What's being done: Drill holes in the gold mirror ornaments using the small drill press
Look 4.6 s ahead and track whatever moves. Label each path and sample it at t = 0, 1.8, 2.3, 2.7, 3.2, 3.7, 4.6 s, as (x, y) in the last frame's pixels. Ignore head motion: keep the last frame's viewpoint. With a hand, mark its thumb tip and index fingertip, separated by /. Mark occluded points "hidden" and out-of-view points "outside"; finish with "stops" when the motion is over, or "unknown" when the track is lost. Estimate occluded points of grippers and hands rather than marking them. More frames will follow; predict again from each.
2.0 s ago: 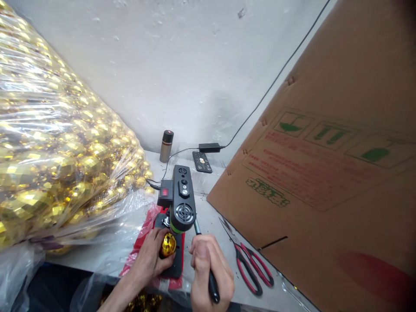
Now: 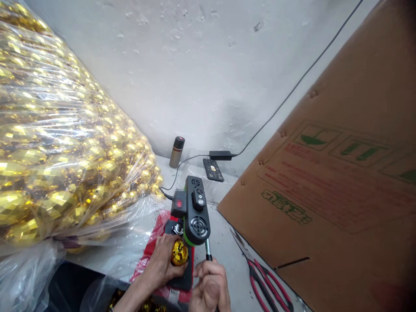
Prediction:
gold mirror ball ornament: hidden (150, 220) (161, 247) (171, 248) (178, 252) stops
drill press lever with black grip: (211, 282) hidden (224, 275) (222, 278) (222, 281) (213, 283) (212, 284)
left hand: (181, 263)/(182, 244) (157, 226)/(152, 224) (166, 241)/(163, 235) (179, 253)/(173, 238) (183, 260)/(180, 245) (184, 261)/(180, 248) (185, 260)/(180, 248)

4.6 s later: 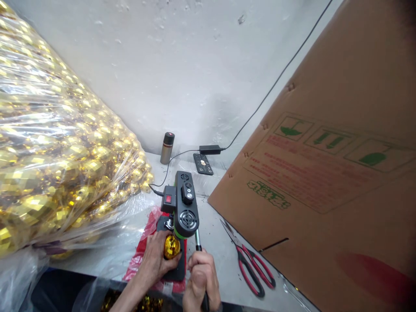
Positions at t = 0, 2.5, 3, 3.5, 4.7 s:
gold mirror ball ornament: hidden hidden hidden (128, 228) (170, 246)
left hand: (178, 253)/(173, 243) (136, 194)/(141, 185) (105, 220)/(110, 205) (120, 220)/(132, 221) (174, 254)/(173, 238)

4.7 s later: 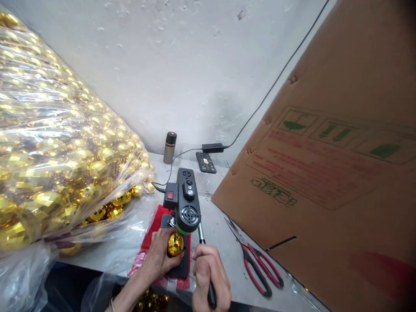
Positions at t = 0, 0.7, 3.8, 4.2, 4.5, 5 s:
gold mirror ball ornament: hidden hidden (151, 234) (157, 237) (165, 238) (171, 246)
drill press lever with black grip: (207, 264) (205, 265) (207, 263) (209, 263) (214, 258) (211, 262)
left hand: (179, 253)/(177, 237) (180, 253)/(177, 238) (150, 230)/(152, 225) (157, 228)/(156, 225) (168, 237)/(162, 228) (171, 254)/(169, 235)
right hand: (204, 259)/(190, 276) (205, 262)/(189, 276) (203, 251)/(192, 268) (205, 251)/(193, 268) (208, 241)/(198, 260) (206, 247)/(196, 264)

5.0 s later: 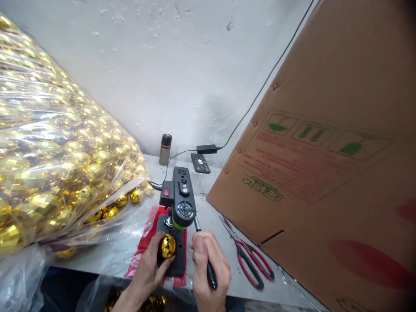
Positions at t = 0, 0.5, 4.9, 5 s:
gold mirror ball ornament: hidden hidden (135, 215) (138, 226)
left hand: (167, 253)/(165, 235) (173, 253)/(169, 234) (139, 213)/(139, 212) (137, 221)/(142, 224)
right hand: (200, 240)/(192, 256) (200, 242)/(191, 259) (200, 243)/(187, 263) (199, 244)/(187, 264)

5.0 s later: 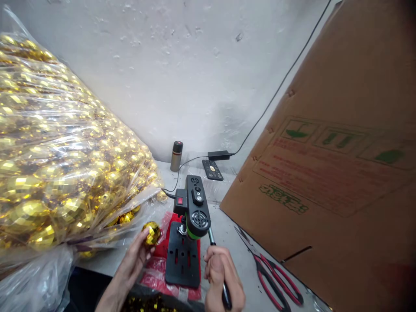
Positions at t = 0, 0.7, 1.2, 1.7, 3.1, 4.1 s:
gold mirror ball ornament: (151, 233) (178, 254) (173, 249) (178, 250) (185, 254) (185, 255)
left hand: (151, 227)/(154, 231) (181, 262)/(177, 245) (176, 251)/(172, 241) (180, 256)/(177, 239) (187, 262)/(183, 248) (188, 261)/(184, 248)
right hand: (215, 256)/(203, 276) (215, 259)/(204, 274) (215, 260)/(202, 277) (217, 257)/(204, 272) (217, 268)/(202, 284) (216, 271)/(201, 283)

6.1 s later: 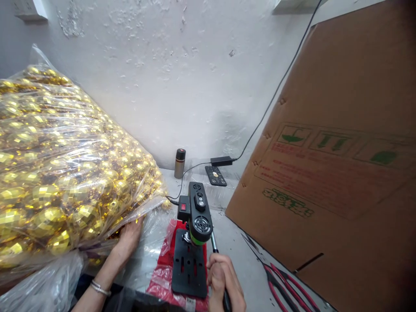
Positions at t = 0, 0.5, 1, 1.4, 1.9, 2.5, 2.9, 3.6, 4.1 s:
gold mirror ball ornament: hidden (155, 229) (164, 245) (175, 250) (186, 259) (190, 260) stops
drill press lever with black grip: (220, 274) (221, 273) (226, 264) (226, 264) (225, 268) (226, 271) (221, 277) stops
left hand: (135, 229)/(142, 217) (160, 229)/(155, 219) (168, 242)/(166, 235) (177, 245)/(171, 240) (192, 268)/(186, 247) (198, 271)/(194, 252) (197, 273)/(194, 255) stops
right hand: (217, 262)/(206, 281) (216, 264)/(208, 279) (220, 247)/(214, 269) (219, 247)/(215, 270) (219, 254)/(210, 270) (219, 260)/(210, 272) (219, 270)/(208, 287) stops

